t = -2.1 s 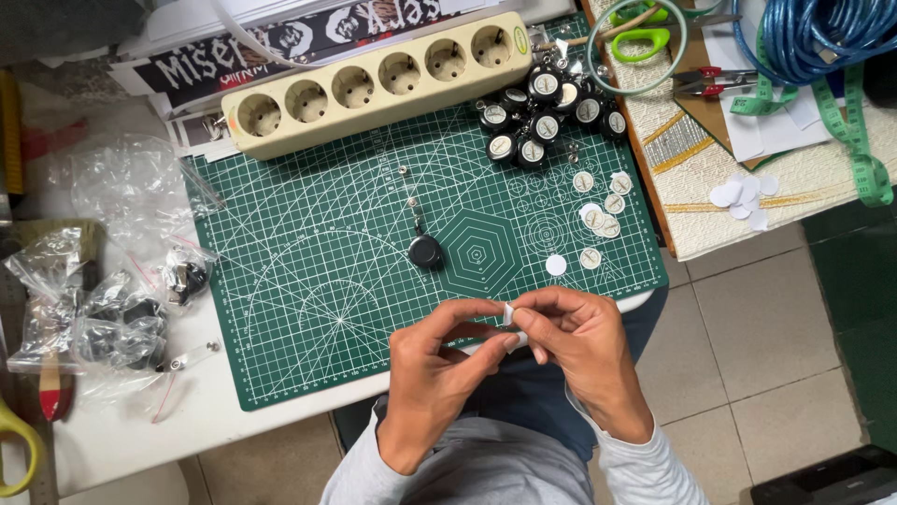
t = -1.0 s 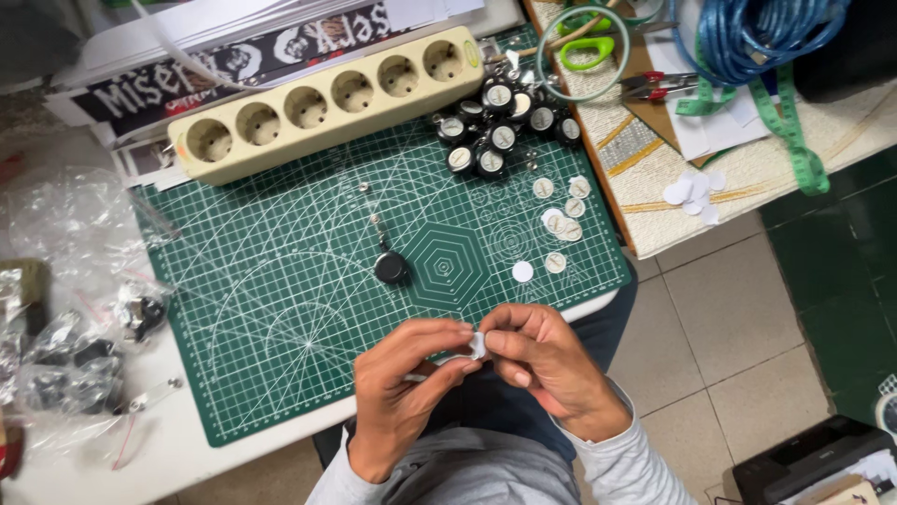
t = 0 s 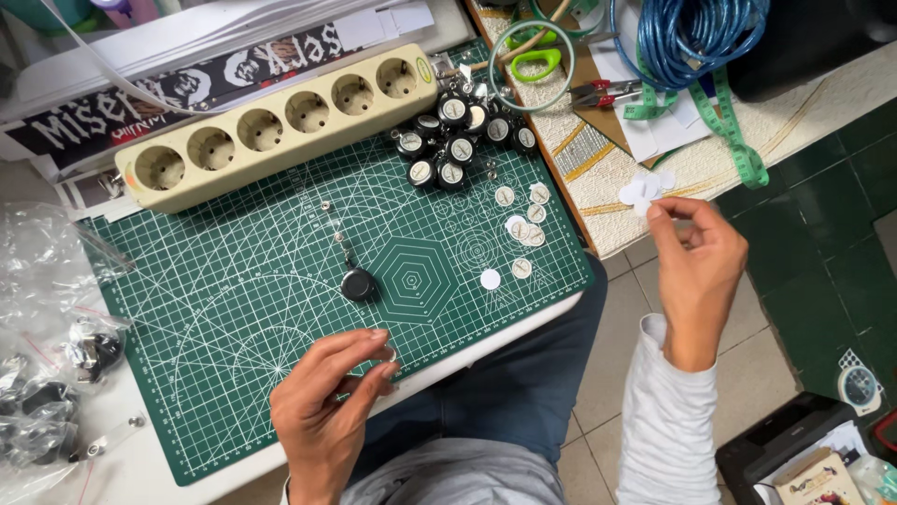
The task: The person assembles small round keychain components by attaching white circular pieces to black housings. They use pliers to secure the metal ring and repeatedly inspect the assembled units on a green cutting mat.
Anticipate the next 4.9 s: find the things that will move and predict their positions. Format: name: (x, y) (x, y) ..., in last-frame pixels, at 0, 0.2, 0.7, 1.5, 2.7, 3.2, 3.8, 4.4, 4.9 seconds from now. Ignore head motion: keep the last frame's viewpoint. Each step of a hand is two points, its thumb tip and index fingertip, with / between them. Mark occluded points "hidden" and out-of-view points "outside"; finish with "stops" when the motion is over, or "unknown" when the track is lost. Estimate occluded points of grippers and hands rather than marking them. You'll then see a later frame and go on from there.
round white logo sticker: (388, 351) (399, 350) (404, 346) (362, 344) (352, 306) (362, 307) (374, 308) (392, 301) (382, 311)
black badge reel with clear strap: (357, 285) (357, 285) (357, 285) (357, 285) (357, 285) (357, 285) (356, 296) (356, 306) (354, 307)
left hand: (391, 362)/(384, 333) (400, 362)/(389, 331) (405, 359)/(389, 330) (377, 353)/(338, 299) (357, 316)/(335, 263) (352, 313)/(339, 264) (355, 313)/(341, 265) (363, 335)/(319, 263) (367, 330)/(301, 264)
right hand: (651, 209)/(657, 203) (651, 198)/(659, 185) (688, 272)/(699, 255) (484, 373)/(479, 355) (401, 328)/(387, 277) (397, 328)/(387, 267) (399, 323)/(389, 266) (409, 308)/(410, 246) (401, 322)/(396, 259)

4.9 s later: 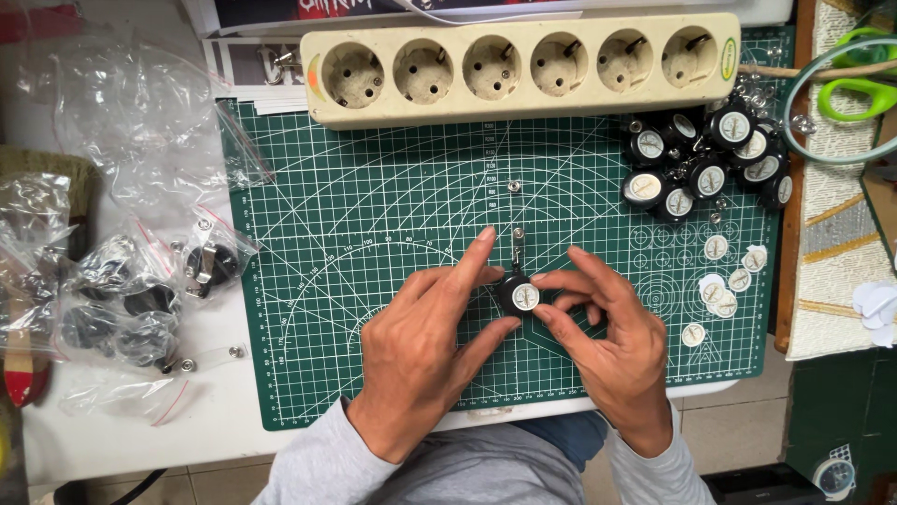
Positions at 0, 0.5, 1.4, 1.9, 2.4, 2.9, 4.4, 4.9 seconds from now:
left hand: (515, 322)/(488, 231) (513, 319)/(491, 232) (513, 318)/(492, 235) (514, 319)/(492, 236) (513, 319)/(492, 236) (512, 319)/(493, 237) (508, 288)/(484, 226) (504, 284)/(487, 223)
right hand: (539, 313)/(573, 248) (535, 313)/(567, 250) (531, 318)/(563, 255) (531, 318)/(566, 252) (530, 316)/(566, 249) (531, 316)/(563, 250) (525, 307)/(557, 241) (525, 308)/(525, 279)

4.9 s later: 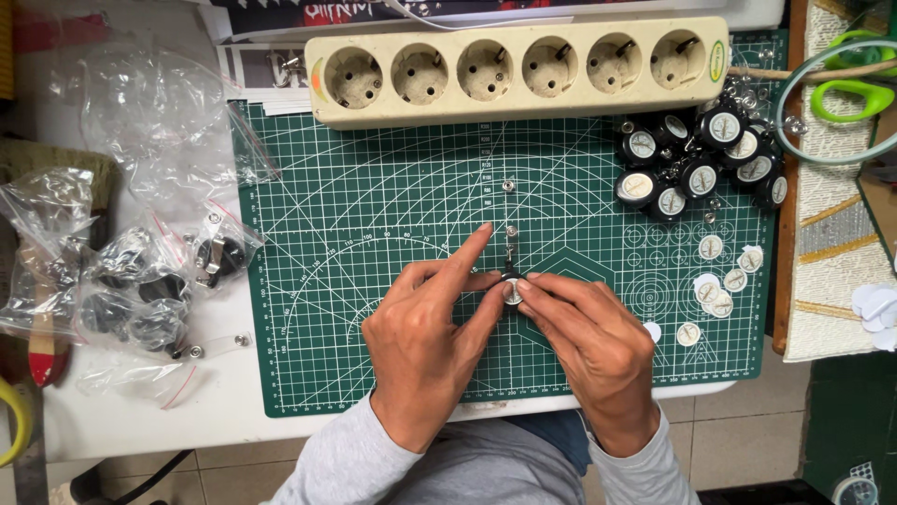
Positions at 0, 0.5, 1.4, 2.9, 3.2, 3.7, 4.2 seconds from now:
round white logo sticker: (513, 290) (513, 288) (515, 304) (521, 303) (519, 304) (524, 296) (528, 308)
black badge reel with clear strap: (512, 288) (511, 285) (515, 302) (521, 303) (519, 304) (524, 296) (529, 307)
left hand: (503, 285)/(486, 225) (500, 282)/(485, 229) (503, 292)/(497, 252) (511, 296)/(498, 252) (507, 292)/(502, 250) (510, 287)/(505, 255) (525, 300)/(518, 244)
right hand: (524, 311)/(523, 281) (526, 314)/(517, 295) (525, 321)/(530, 300) (531, 327)/(537, 302) (525, 326)/(531, 308) (532, 314)/(551, 297) (536, 334)/(548, 289)

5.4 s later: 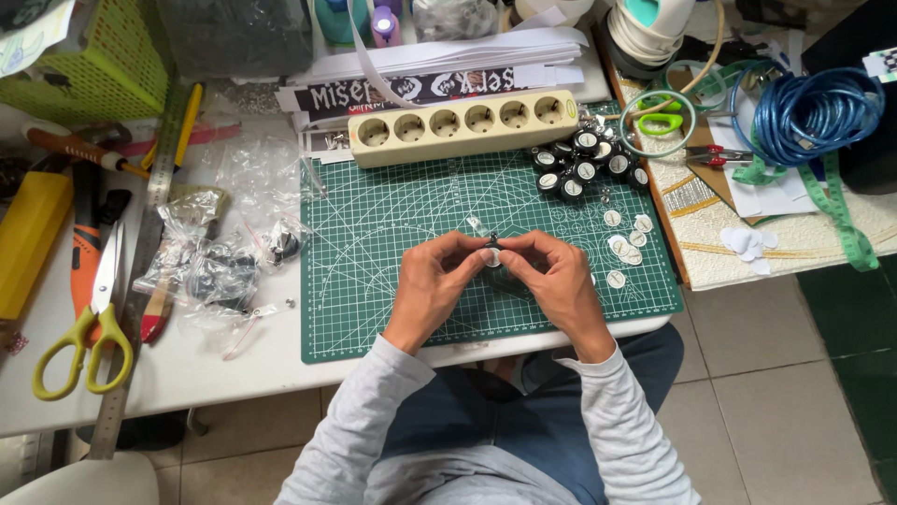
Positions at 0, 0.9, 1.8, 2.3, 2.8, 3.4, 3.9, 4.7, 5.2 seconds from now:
round white logo sticker: (492, 257) (504, 250) (511, 245) (513, 246) (511, 247) (519, 247) (521, 242) (514, 247) (510, 242)
black badge reel with clear strap: (492, 257) (503, 248) (510, 244) (511, 246) (509, 247) (517, 247) (520, 242) (513, 247) (509, 242)
left hand: (486, 254)/(486, 247) (479, 250)/(488, 232) (467, 235)/(436, 179) (482, 259)/(435, 180) (483, 271)/(452, 186) (429, 232)/(423, 225) (472, 356)/(483, 299) (437, 214)/(411, 170) (495, 414)/(506, 365)
right hand: (503, 258)/(500, 248) (514, 256)/(514, 239) (518, 252)/(518, 234) (517, 253)/(519, 234) (516, 252)/(516, 233) (526, 252)/(526, 234) (527, 250)/(528, 231) (521, 251)/(521, 232) (516, 250)/(517, 232)

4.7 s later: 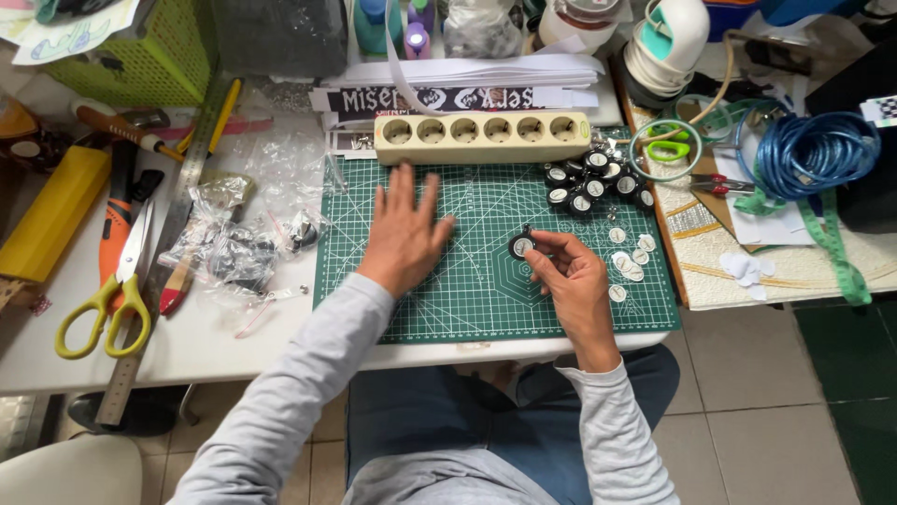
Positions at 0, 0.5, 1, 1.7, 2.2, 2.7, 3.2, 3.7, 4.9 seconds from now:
round white logo sticker: (523, 247) (519, 242) (509, 261) (622, 122) (593, 158) hidden hidden hidden hidden
black badge reel with clear strap: (521, 247) (518, 242) (508, 261) (622, 122) (592, 158) hidden hidden hidden hidden
black badge reel with clear strap: (303, 234) (303, 234) (303, 234) (303, 234) (303, 234) (303, 234) (303, 234) hidden (484, 288)
small clear plastic bag: (306, 227) (306, 227) (306, 227) (306, 227) (306, 227) (306, 227) (306, 227) (325, 237) (485, 279)
left hand: (451, 210)/(429, 166) (492, 403)/(506, 357) (491, 328)/(473, 274) (407, 372)/(392, 353) (404, 376)/(390, 354) (343, 411)/(350, 400) (377, 440)/(372, 437) (311, 238)/(300, 214) (482, 293)/(489, 262)
right hand: (529, 251)/(530, 234) (525, 250)/(526, 233) (516, 270)/(517, 252) (627, 138)/(630, 119) (603, 174)/(606, 152) (573, 271)/(570, 253) (517, 411)/(509, 398) (481, 427)/(463, 408) (500, 302)/(505, 282)

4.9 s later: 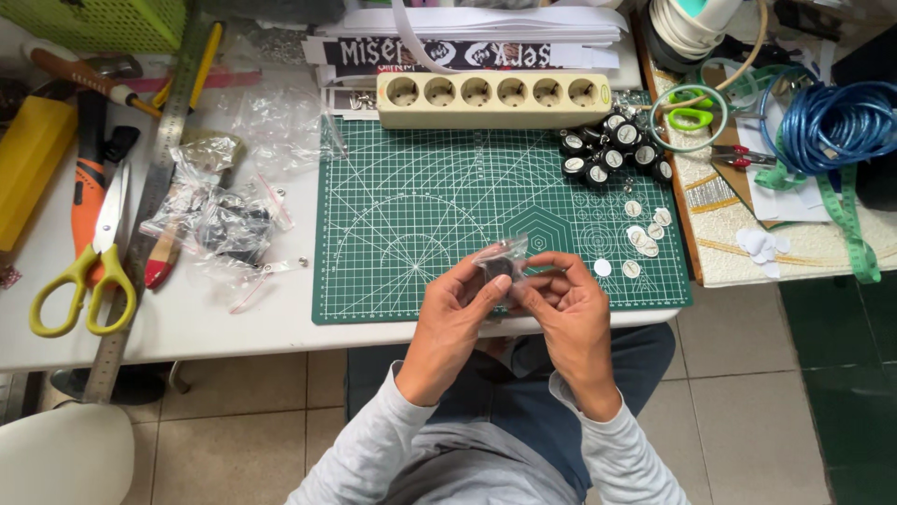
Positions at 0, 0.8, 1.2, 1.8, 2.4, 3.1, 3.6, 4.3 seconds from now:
black badge reel with clear strap: (498, 269) (511, 261) (559, 265) (517, 287) (502, 280) (506, 310) (508, 229) (497, 240)
small clear plastic bag: (500, 261) (506, 287) (293, 209) (300, 212) stops
left hand: (506, 280)/(510, 245) (502, 304)/(510, 263) (319, 243)/(306, 197) (505, 279)/(522, 261) (482, 265)/(510, 257) (504, 295)/(507, 287) (487, 200)/(491, 192) (484, 230)/(487, 195)
right hand: (521, 287)/(526, 266) (578, 226)/(570, 224) (631, 207)/(618, 204) (567, 209)/(556, 210) (501, 299)/(508, 254) (506, 331)/(511, 286) (502, 239)/(515, 206) (499, 251)/(509, 205)

